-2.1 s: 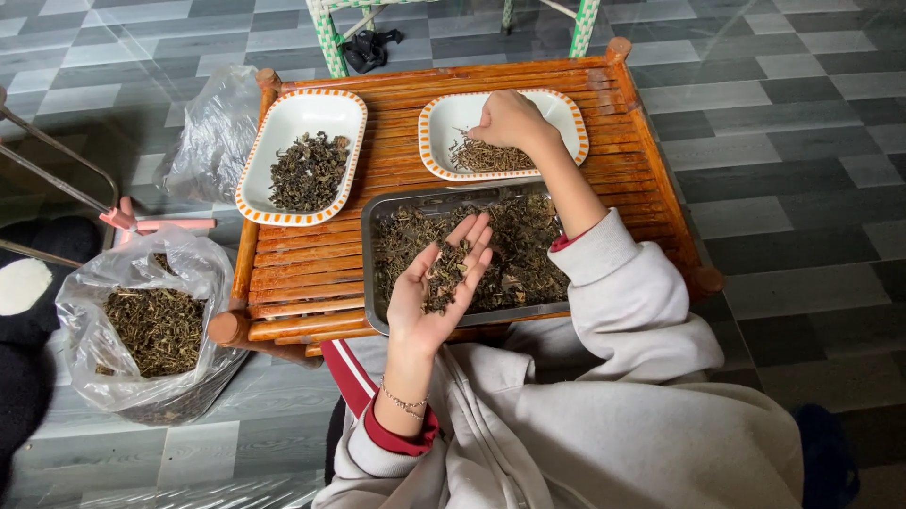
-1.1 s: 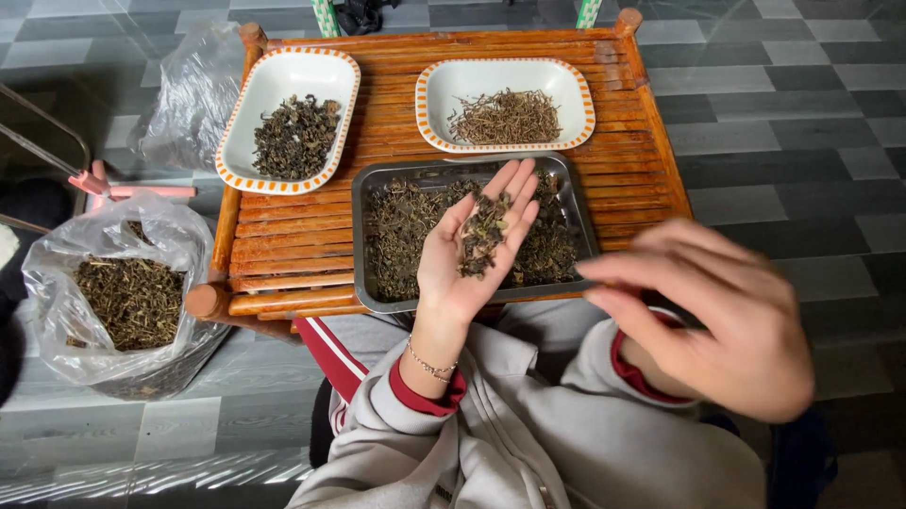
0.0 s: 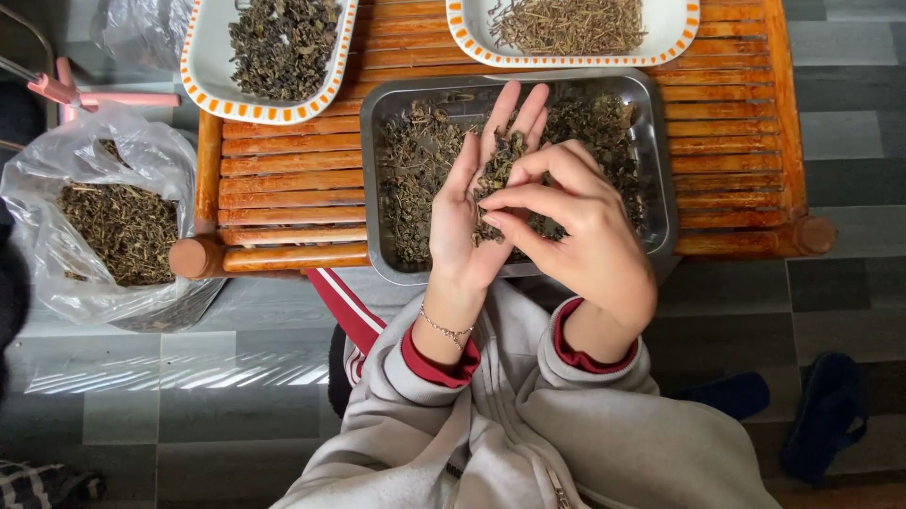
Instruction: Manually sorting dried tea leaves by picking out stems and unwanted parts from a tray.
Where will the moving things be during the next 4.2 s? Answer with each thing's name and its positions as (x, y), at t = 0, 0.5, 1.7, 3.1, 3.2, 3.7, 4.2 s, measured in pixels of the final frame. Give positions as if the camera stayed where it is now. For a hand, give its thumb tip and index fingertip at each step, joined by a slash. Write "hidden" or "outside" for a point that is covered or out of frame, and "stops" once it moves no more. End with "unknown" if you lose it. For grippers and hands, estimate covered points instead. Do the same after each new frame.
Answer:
handful of dried tea leaves: (497, 173) (505, 171) (497, 201) stops
left hand: (473, 133)/(516, 85) (486, 129)/(530, 93) (484, 153)/(524, 106) (472, 143)/(524, 94) (476, 144)/(526, 96) (487, 155)/(530, 102) (487, 155)/(525, 101)
right hand: (489, 210)/(486, 200) (488, 201)/(486, 188) outside (538, 188)/(531, 186) (539, 179)/(537, 176) (517, 182)/(529, 168) (531, 174)/(530, 170)

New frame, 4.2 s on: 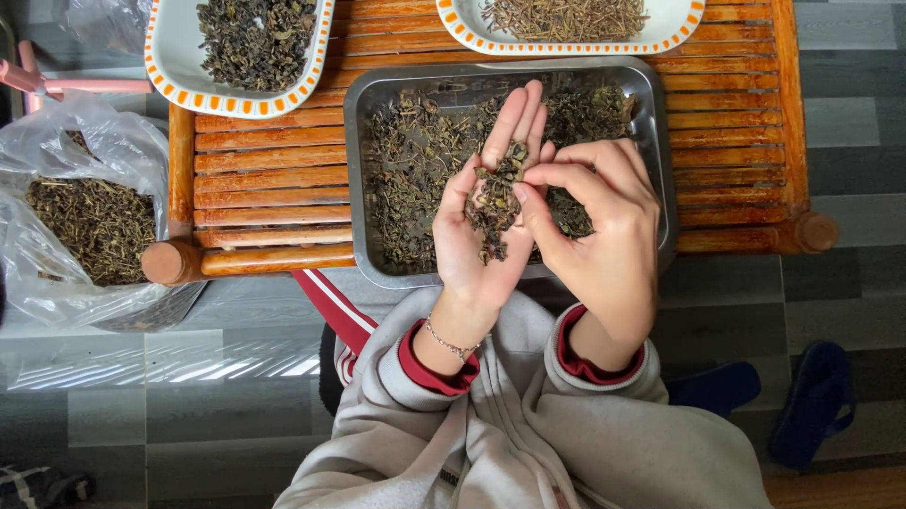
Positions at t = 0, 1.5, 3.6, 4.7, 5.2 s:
handful of dried tea leaves: (495, 202) (505, 210) (484, 194) (488, 223) (498, 211)
left hand: (479, 158)/(520, 96) (492, 155)/(552, 107) (459, 149)/(508, 95) (484, 162)/(504, 147) (485, 158)/(520, 148)
right hand: (527, 178)/(526, 175) (534, 196)/(528, 192) (543, 18)/(539, 29) (508, 210)/(536, 215) (530, 187)/(536, 195)

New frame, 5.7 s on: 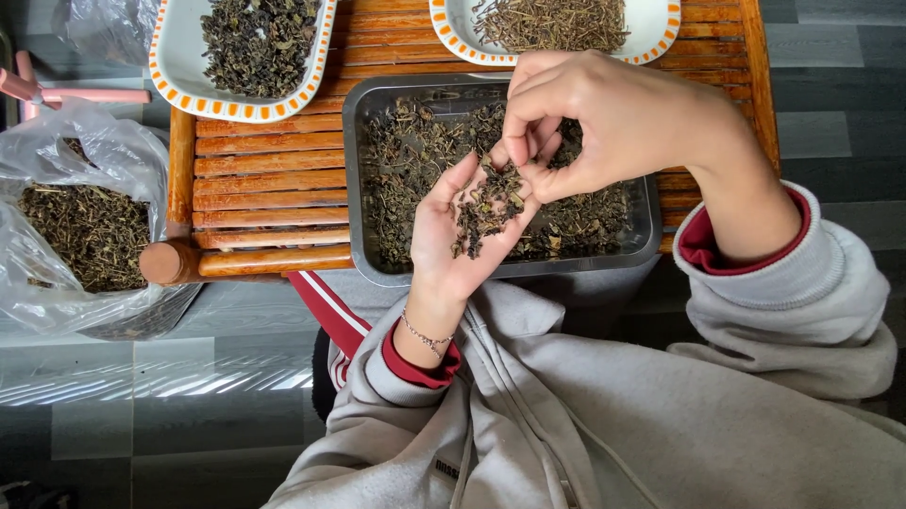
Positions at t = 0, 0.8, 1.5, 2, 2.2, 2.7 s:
left hand: (476, 155)/(507, 147) (473, 153)/(525, 125) (470, 151)/(519, 119) (467, 153)/(519, 109) stops
right hand: (531, 168)/(532, 170) (524, 137)/(530, 127) (529, 134)/(530, 128) (536, 94)/(540, 89) outside outside

